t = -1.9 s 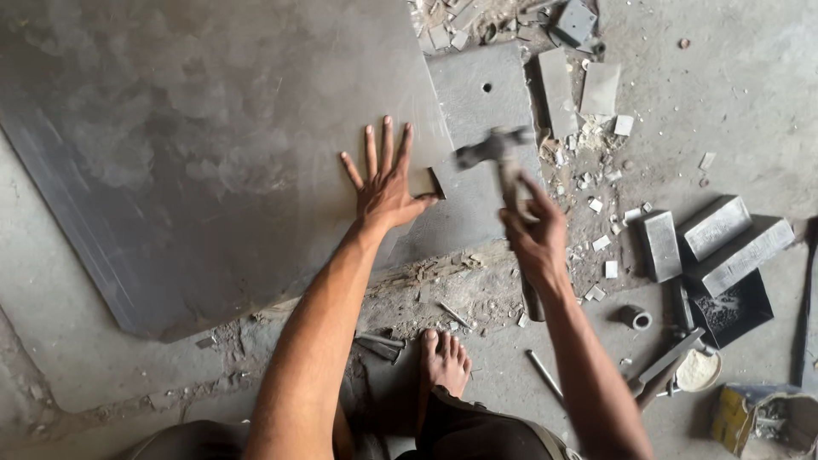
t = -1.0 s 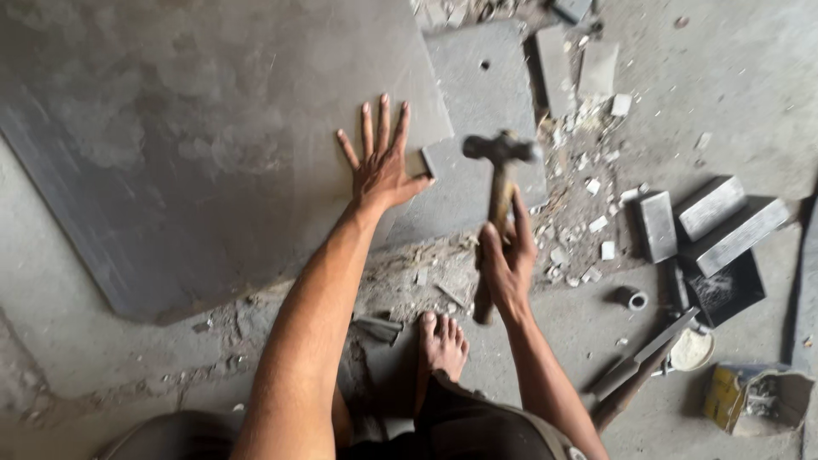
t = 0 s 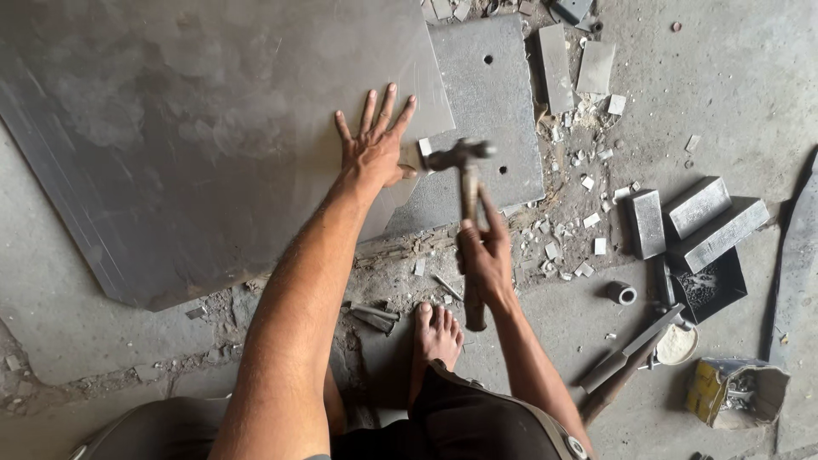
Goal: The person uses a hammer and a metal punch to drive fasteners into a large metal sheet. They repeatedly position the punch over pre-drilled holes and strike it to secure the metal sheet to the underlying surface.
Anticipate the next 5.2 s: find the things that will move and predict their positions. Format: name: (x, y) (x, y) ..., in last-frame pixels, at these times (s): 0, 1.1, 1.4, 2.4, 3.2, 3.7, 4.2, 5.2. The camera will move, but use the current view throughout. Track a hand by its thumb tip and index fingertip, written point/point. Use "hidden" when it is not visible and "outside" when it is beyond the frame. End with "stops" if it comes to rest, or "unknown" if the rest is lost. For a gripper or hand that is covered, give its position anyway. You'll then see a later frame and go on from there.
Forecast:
ball-peen hammer with wooden handle: (469, 215) (468, 201) (472, 206) (469, 193) (469, 207) (472, 211) (477, 201) (470, 178)
right hand: (470, 227)/(494, 189) (464, 210)/(487, 173) (464, 221)/(489, 188) (459, 204)/(484, 170) (467, 215)/(486, 183) (467, 223)/(485, 193) (465, 218)/(485, 184) (462, 189)/(478, 150)

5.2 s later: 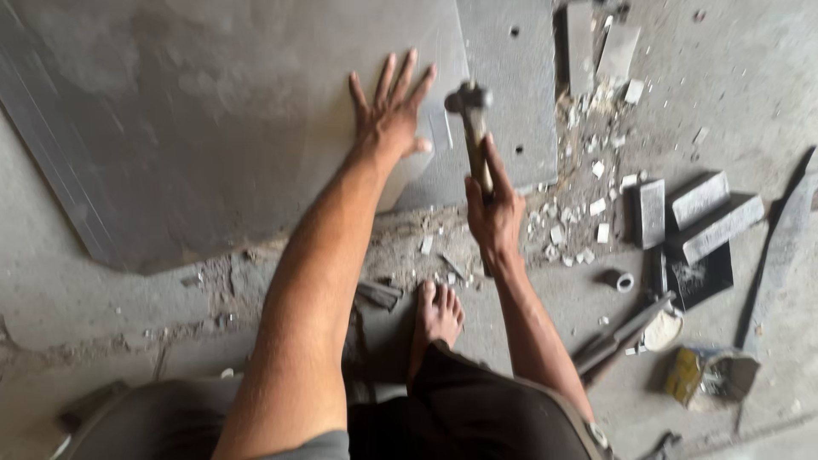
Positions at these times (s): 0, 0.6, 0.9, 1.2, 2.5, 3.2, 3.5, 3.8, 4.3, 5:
ball-peen hammer with wooden handle: (479, 164) (480, 183) (476, 192) (464, 197) (507, 205) stops
large gray metal sheet: (235, 79) (235, 79) (235, 79) (235, 79) (235, 79) (235, 79) (210, 79) (228, 66) (231, 65) (235, 96)
small dark metal die block: hidden hidden hidden hidden hidden hidden (702, 269) (560, 213) (444, 152) (462, 160)
left hand: (427, 156)/(427, 63) (423, 151)/(429, 58) (420, 149)/(426, 54) (403, 142)/(427, 47) (296, 246)/(310, 201) (260, 282)/(252, 275) (250, 242)/(264, 243) (243, 206)/(265, 214) (257, 204)/(264, 211) (256, 232)/(260, 236)
right hand: (473, 175)/(493, 136) (471, 188)/(489, 151) (472, 205)/(489, 171) (461, 210)/(473, 174) (604, 288)/(606, 284) (649, 236)/(668, 247) (686, 249)/(691, 258) (550, 208)/(553, 197) (437, 147)/(438, 142) (450, 150)/(450, 146)

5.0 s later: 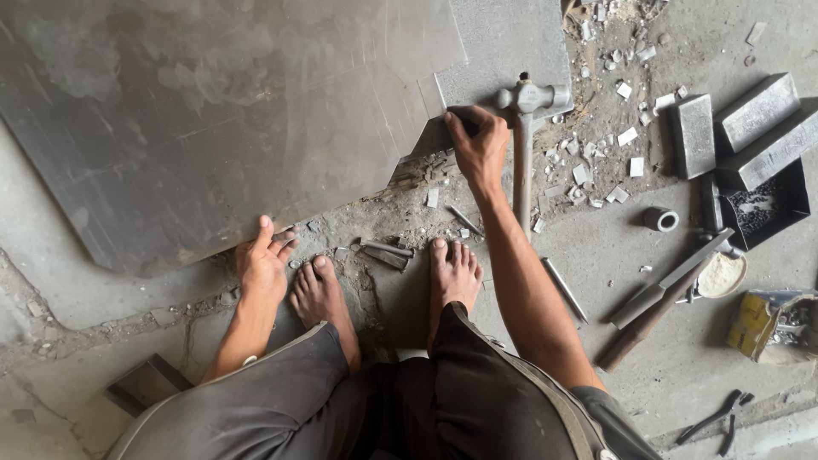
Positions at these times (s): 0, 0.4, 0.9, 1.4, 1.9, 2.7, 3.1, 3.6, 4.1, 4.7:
ball-peen hammer with wooden handle: (523, 162) (523, 162) (523, 162) (523, 156) (561, 190) (533, 198) outside (451, 220) (434, 250) outside
large gray metal sheet: (224, 89) (224, 95) (231, 103) (199, 94) stops
short dark steel punch: (387, 247) (387, 247) (387, 247) (388, 247) (362, 176) (422, 90) (440, 109) (441, 114) (422, 79) (413, 68)
left hand: (266, 219)/(272, 222) (272, 224)/(278, 227) (265, 224)/(271, 228) (371, 254)/(371, 250) (375, 180)/(382, 184) (431, 96)/(437, 89) (438, 108)/(446, 98) (436, 117)/(441, 107) (429, 98)/(433, 91) (414, 92)/(416, 84)
right hand: (452, 115)/(452, 109) (454, 115)/(453, 112) (448, 117)/(450, 111) (516, 209)/(536, 192) (524, 239)/(538, 231) (524, 245)/(544, 229) (578, 279)/(597, 263) (512, 247)/(528, 227) (500, 256)/(515, 235) (538, 282)/(553, 263)

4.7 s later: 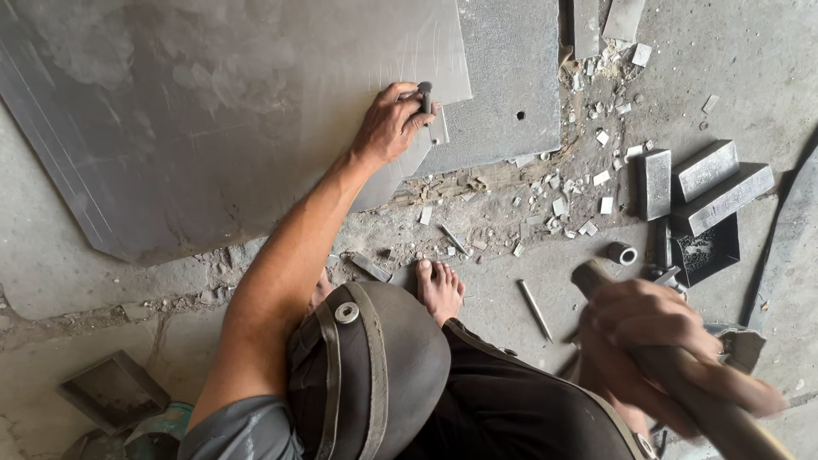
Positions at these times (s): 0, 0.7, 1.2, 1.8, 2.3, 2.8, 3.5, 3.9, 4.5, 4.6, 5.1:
ball-peen hammer with wooden handle: (709, 406) (578, 256) (530, 221) (504, 220) (504, 220) (504, 220) (504, 220) (497, 245) (641, 345) (517, 272) (355, 239)
large gray metal sheet: (230, 84) (230, 84) (230, 84) (230, 84) (230, 84) (264, 47) (209, 84) stops
long silver pointed punch: (534, 309) (534, 309) (534, 309) (393, 261) (271, 220) (218, 179) (230, 152) (313, 136) (386, 136) (391, 144) (383, 152)
short dark steel punch: (426, 100) (424, 100) (411, 223) (373, 245) stops
small dark metal die block: hidden hidden hidden hidden (445, 169) (447, 94) (472, 153) hidden hidden hidden hidden
left hand: (429, 118)/(430, 112) (429, 120)/(431, 111) (408, 224)/(407, 217) (400, 260)/(406, 250) (300, 238)/(305, 236) (244, 186)/(252, 198) (248, 164)/(249, 152) (320, 134)/(311, 126) (369, 143)/(373, 143) (378, 146)/(381, 150) (376, 150)/(386, 145)
right hand: (535, 282)/(545, 268) (489, 240)/(491, 243) (508, 268)/(520, 260) (560, 294)/(563, 288) (438, 163)/(435, 165) (428, 91)/(426, 98) (458, 151)/(456, 147) (517, 274)/(533, 271) (574, 309)/(587, 272) (534, 280)/(558, 252) (488, 254)/(498, 232)

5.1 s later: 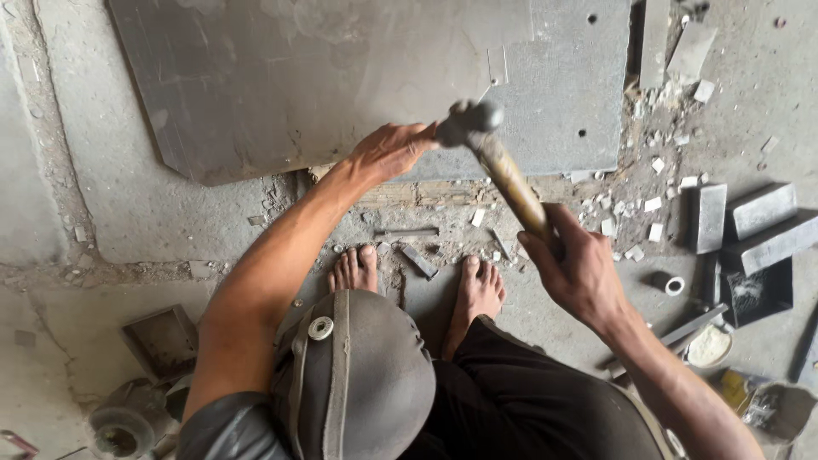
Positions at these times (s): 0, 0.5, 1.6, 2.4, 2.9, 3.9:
ball-peen hammer with wooden handle: (515, 189) (516, 204) (485, 168) (507, 186) (498, 184) (427, 138)
large gray metal sheet: (317, 38) (317, 38) (317, 38) (370, 47) (374, 46) (377, 44)
long silver pointed punch: (432, 135) (478, 106) (404, 89) (335, 186) (351, 180) (367, 120)
left hand: (433, 131)/(442, 128) (458, 118)/(472, 97) (411, 106)/(402, 83) (348, 166)/(349, 185) (364, 166)/(374, 181) (384, 125)/(365, 128)
right hand: (538, 246)/(550, 227) (538, 253)/(555, 228) (493, 215)/(504, 196) (517, 233)/(527, 221) (514, 235)/(528, 221) (477, 203)/(490, 182)

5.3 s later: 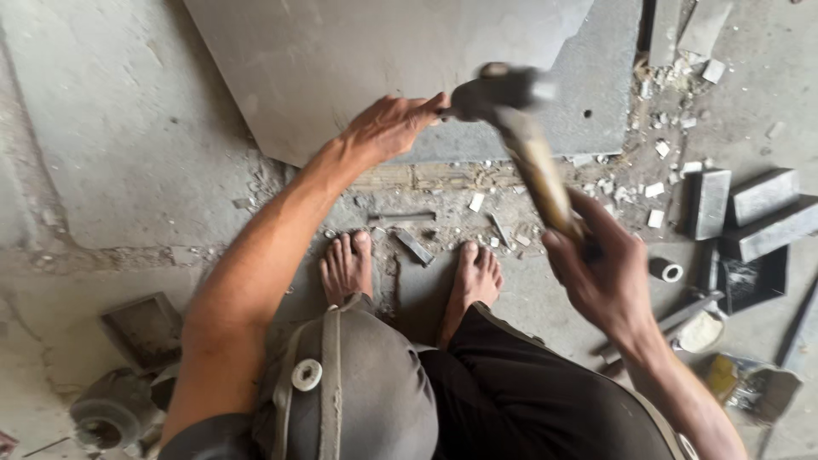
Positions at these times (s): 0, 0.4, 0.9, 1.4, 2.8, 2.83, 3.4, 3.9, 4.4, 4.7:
ball-peen hammer with wooden handle: (543, 181) (523, 172) (563, 215) (488, 165) (515, 192) (519, 195) (520, 202) (518, 202) (534, 218) (770, 313)
large gray metal sheet: (381, 33) (381, 33) (381, 33) (381, 33) outside outside outside stops
long silver pointed punch: (435, 114) (430, 111) (474, 107) (402, 59) (275, 122) (286, 113) (368, 103) (357, 100) (365, 87) (453, 84)
left hand: (426, 106)/(450, 99) (426, 110)/(442, 99) (448, 114)/(470, 94) (413, 68)/(408, 45) (301, 129)/(303, 141) (311, 121)/(312, 136) (377, 112)/(372, 125) (363, 106)/(363, 121) (374, 82)/(348, 65) (444, 93)/(440, 98)
right hand: (554, 237)/(569, 199) (544, 233)/(565, 193) (544, 252)/(563, 218) (489, 192)/(504, 164) (509, 214)/(521, 198) (512, 218)/(523, 204) (512, 229)/(526, 215) (513, 229)/(527, 212) (526, 251)/(535, 231) (618, 277)/(626, 261)

